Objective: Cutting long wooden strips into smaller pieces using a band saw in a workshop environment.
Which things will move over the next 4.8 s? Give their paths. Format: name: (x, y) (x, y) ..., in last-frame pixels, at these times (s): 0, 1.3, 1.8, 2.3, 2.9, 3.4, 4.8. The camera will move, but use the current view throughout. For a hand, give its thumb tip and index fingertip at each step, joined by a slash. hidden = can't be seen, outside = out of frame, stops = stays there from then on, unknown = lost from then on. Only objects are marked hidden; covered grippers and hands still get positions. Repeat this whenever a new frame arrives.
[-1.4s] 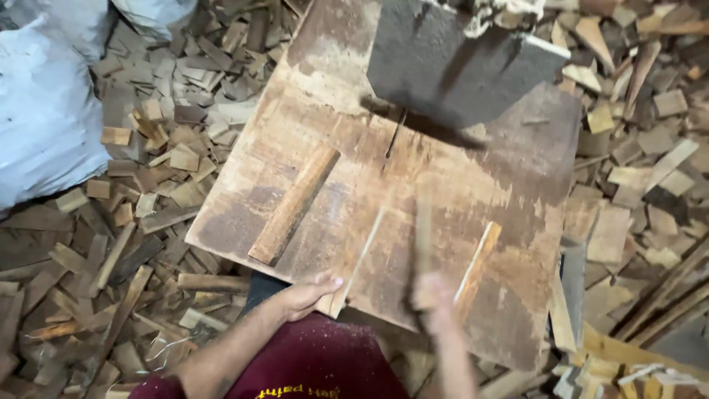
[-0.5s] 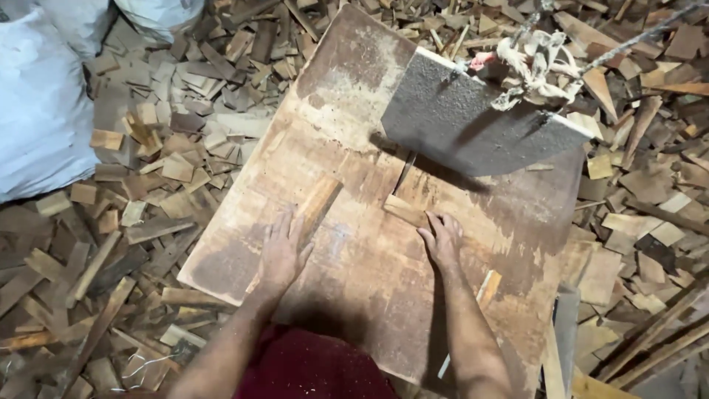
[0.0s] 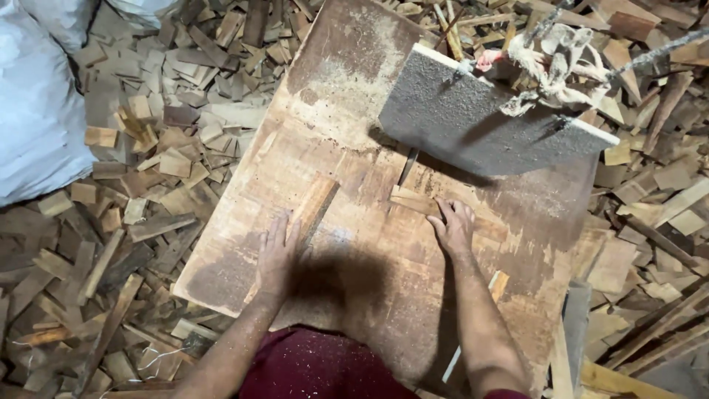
flat light-brown wooden strip: (448, 215) (489, 320) (476, 318) stops
thick orange-brown wooden strip: (304, 224) (309, 252) (349, 274) (357, 263) (364, 248) (366, 246) (378, 212)
left hand: (311, 247)/(295, 219) (327, 305)/(326, 275) (369, 319)/(361, 283) (359, 282)/(355, 259) (364, 267)/(359, 248) (366, 260)/(362, 242) (345, 269)/(366, 248)
right hand: (428, 217)/(438, 198) (432, 366)/(437, 349) (320, 385)/(352, 330) (337, 350)/(359, 304) (345, 342)/(365, 308) (348, 337)/(368, 301) (365, 293)/(385, 257)

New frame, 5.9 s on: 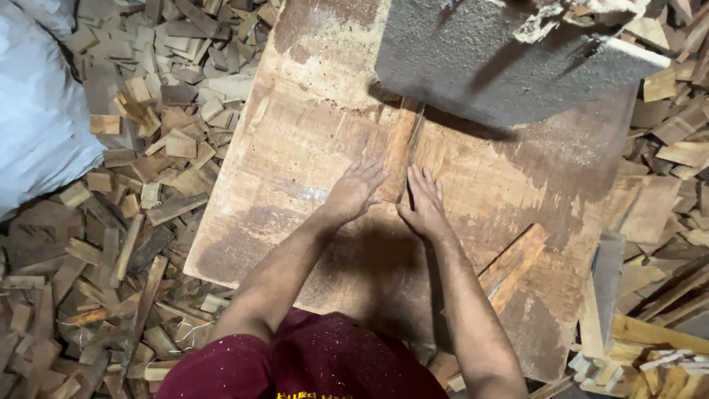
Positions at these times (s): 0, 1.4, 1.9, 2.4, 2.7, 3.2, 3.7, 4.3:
thick orange-brown wooden strip: (400, 144) (403, 129) (376, 274) (394, 272) (435, 237) (457, 191) (474, 154) (456, 235)
thin dark wood offcut: (414, 142) (415, 134) (395, 265) hidden hidden hidden hidden hidden
left hand: (381, 204)/(387, 170) (385, 177)/(391, 152) (350, 310)/(356, 287) (368, 267)/(373, 255) (316, 235)/(313, 219) (311, 240)/(305, 221) (312, 239)/(305, 218) (319, 243)/(313, 221)
right hand: (399, 207)/(412, 168) (410, 176)/(414, 150) (374, 329)/(366, 318) (409, 270)/(421, 239) (407, 233)/(417, 214) (429, 190)/(440, 171) (444, 151)/(460, 138) (469, 264)/(473, 256)

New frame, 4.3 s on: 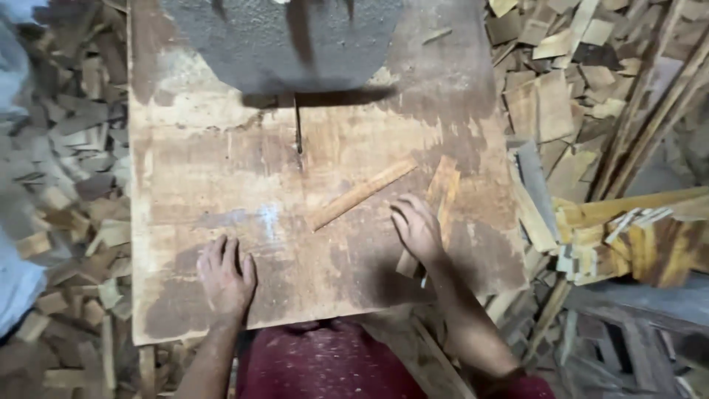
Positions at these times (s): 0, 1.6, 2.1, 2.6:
thick orange-brown wooden strip: (364, 194) hidden hidden (390, 281)
left hand: (247, 258)/(232, 241) outside outside outside

